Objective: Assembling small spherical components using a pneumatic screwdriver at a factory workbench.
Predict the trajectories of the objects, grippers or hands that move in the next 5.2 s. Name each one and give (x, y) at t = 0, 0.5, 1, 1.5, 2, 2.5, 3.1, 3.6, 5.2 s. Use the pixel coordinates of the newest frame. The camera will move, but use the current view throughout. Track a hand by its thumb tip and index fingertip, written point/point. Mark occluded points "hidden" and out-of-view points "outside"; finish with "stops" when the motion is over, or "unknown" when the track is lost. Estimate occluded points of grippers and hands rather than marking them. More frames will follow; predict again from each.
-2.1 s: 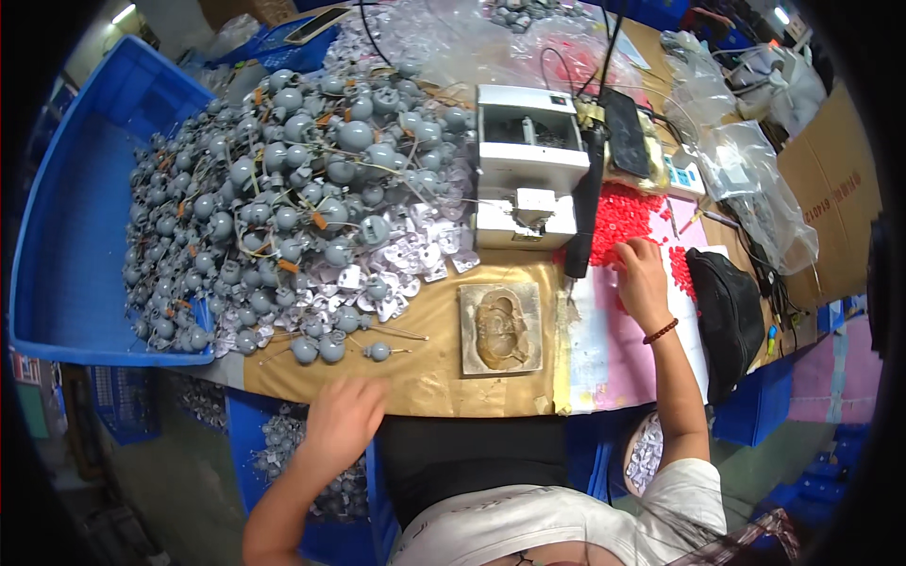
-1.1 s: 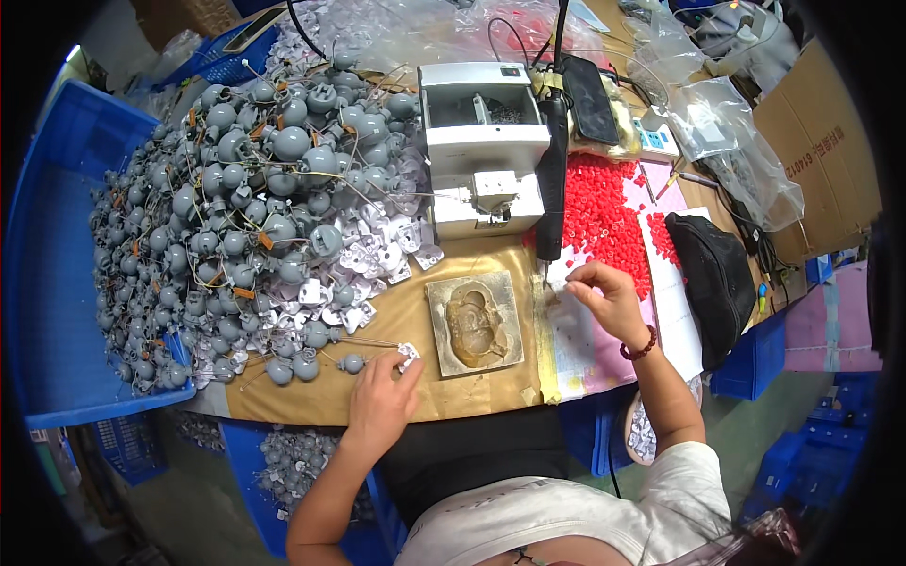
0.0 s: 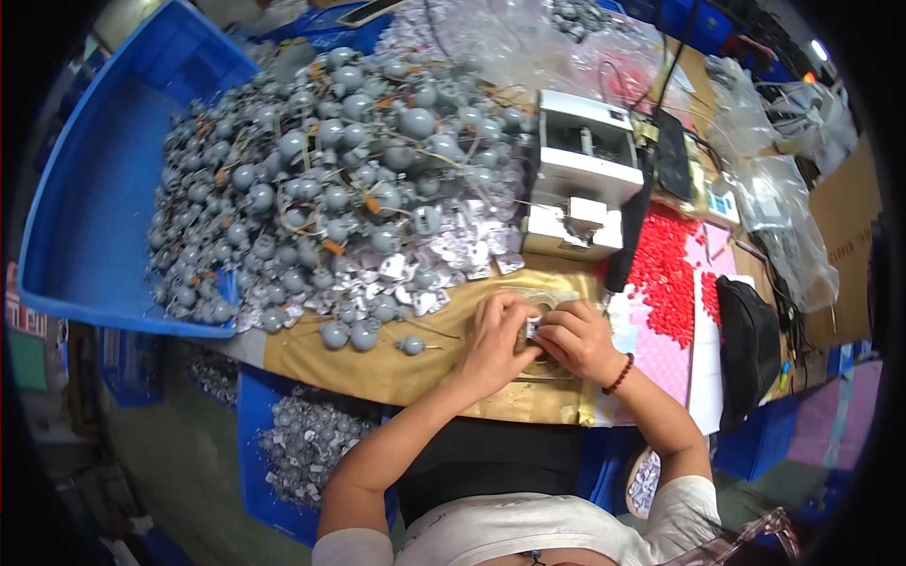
black powered screwdriver: (633, 219) (633, 219) (633, 219) (633, 219) (633, 219) (633, 219) (633, 219) (633, 219) (618, 188)
gray ball assembly with cord: (384, 307) (344, 313) (500, 356) (519, 401) (518, 377) (522, 342) (556, 314) (542, 317) (541, 317)
left hand: (527, 347)/(526, 321) (350, 317)/(338, 303) (473, 339)/(478, 319) (517, 374)/(536, 370) (525, 389)/(527, 363) (518, 360)/(535, 328) (521, 355)/(533, 329) (520, 355)/(530, 336) (531, 335)/(534, 311)
right hand: (542, 341)/(543, 332) (546, 339)/(543, 321) (538, 334)/(533, 299) (554, 364)/(549, 351) (551, 354)/(539, 334) (575, 355)/(554, 332) (560, 328)/(555, 303) (535, 328)/(554, 312) (562, 223)/(582, 185)

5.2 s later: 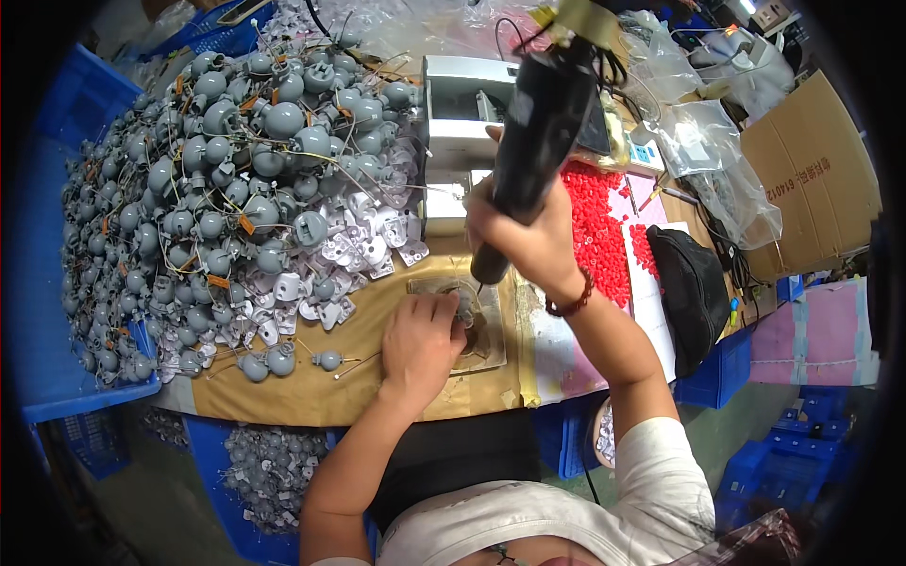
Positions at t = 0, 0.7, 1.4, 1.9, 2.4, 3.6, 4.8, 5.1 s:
black powered screwdriver: (529, 153) (570, 245) (562, 314) (587, 175) (547, 173) stops
left hand: (455, 325)/(454, 299) (460, 330)/(450, 307) (455, 327)/(457, 297) (459, 326)/(453, 299) (458, 331)/(457, 307) (338, 326)/(343, 312) (304, 376)/(288, 347) (303, 381)/(273, 344)
right hand: (466, 203)/(485, 155) (466, 298)/(494, 204) (468, 332)/(474, 278) (560, 190)/(571, 173) (456, 270)/(449, 264) (560, 281)/(555, 270) (469, 329)/(465, 316) (471, 327)/(467, 298)

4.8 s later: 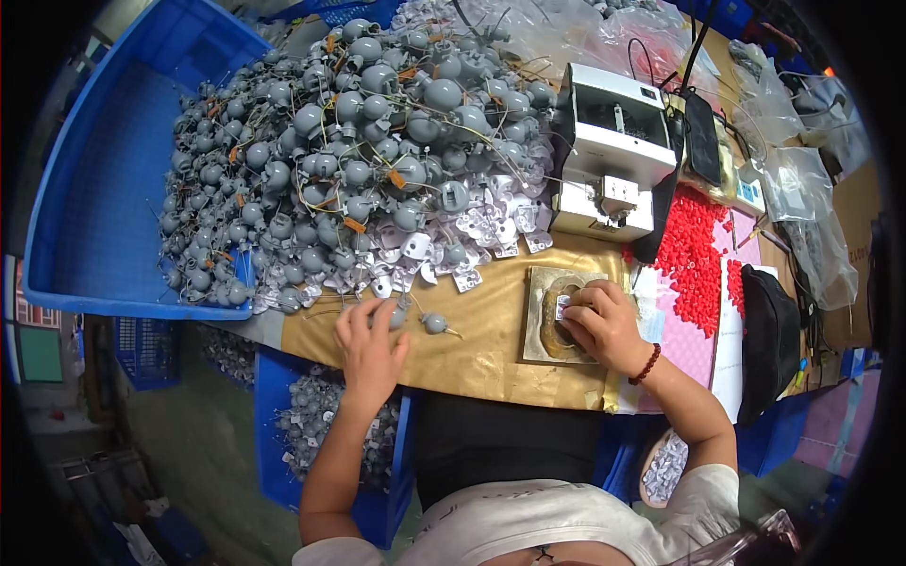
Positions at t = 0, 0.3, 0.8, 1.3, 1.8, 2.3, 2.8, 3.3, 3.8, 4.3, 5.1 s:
black powered screwdriver: (661, 191) (661, 191) (661, 191) (661, 191) (661, 191) (661, 191) (661, 191) (661, 191) (661, 191) (663, 191) (655, 150)
gray ball assembly with cord: (394, 317) (404, 308) (523, 355) (548, 363) (573, 328) (595, 294) (569, 302) stops
left hand: (402, 336)/(395, 305) (412, 335)/(396, 293) (483, 366)/(526, 334) (536, 383)/(560, 367) (535, 341)/(551, 314) (545, 341)/(560, 312) (545, 339)/(555, 318) (559, 320)/(566, 289) (557, 320)/(565, 295) stops
right hand: (568, 324)/(568, 310) (575, 319)/(579, 291) (578, 347)/(557, 321) (572, 334)/(567, 319) (587, 341)/(565, 315) (593, 311)/(590, 289) (571, 323)/(570, 296) (571, 314)/(578, 280) (567, 310)/(574, 276) (647, 193)/(664, 172) (604, 178)/(618, 150)

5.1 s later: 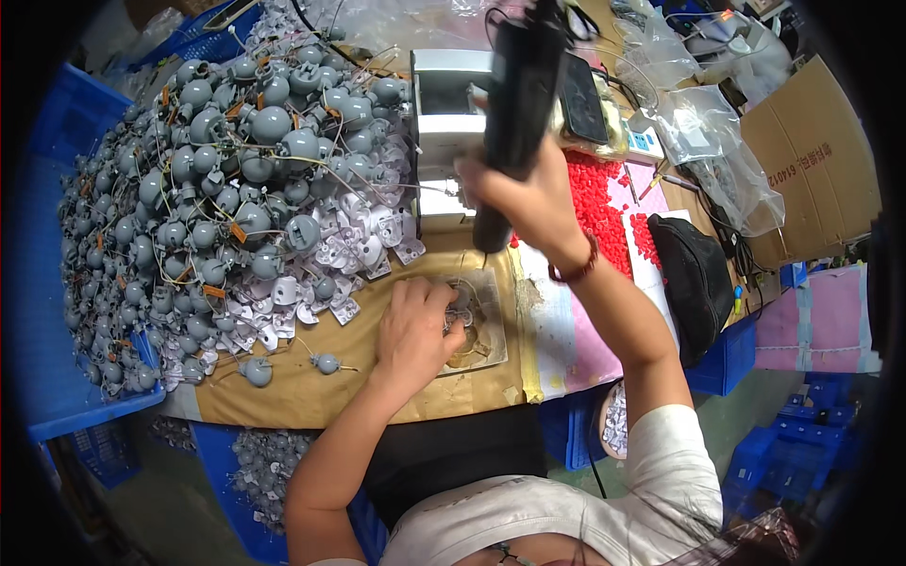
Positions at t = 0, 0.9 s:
black powered screwdriver: (517, 127) (579, 304)
right hand: (459, 173)/(474, 137) (469, 320)/(484, 266)

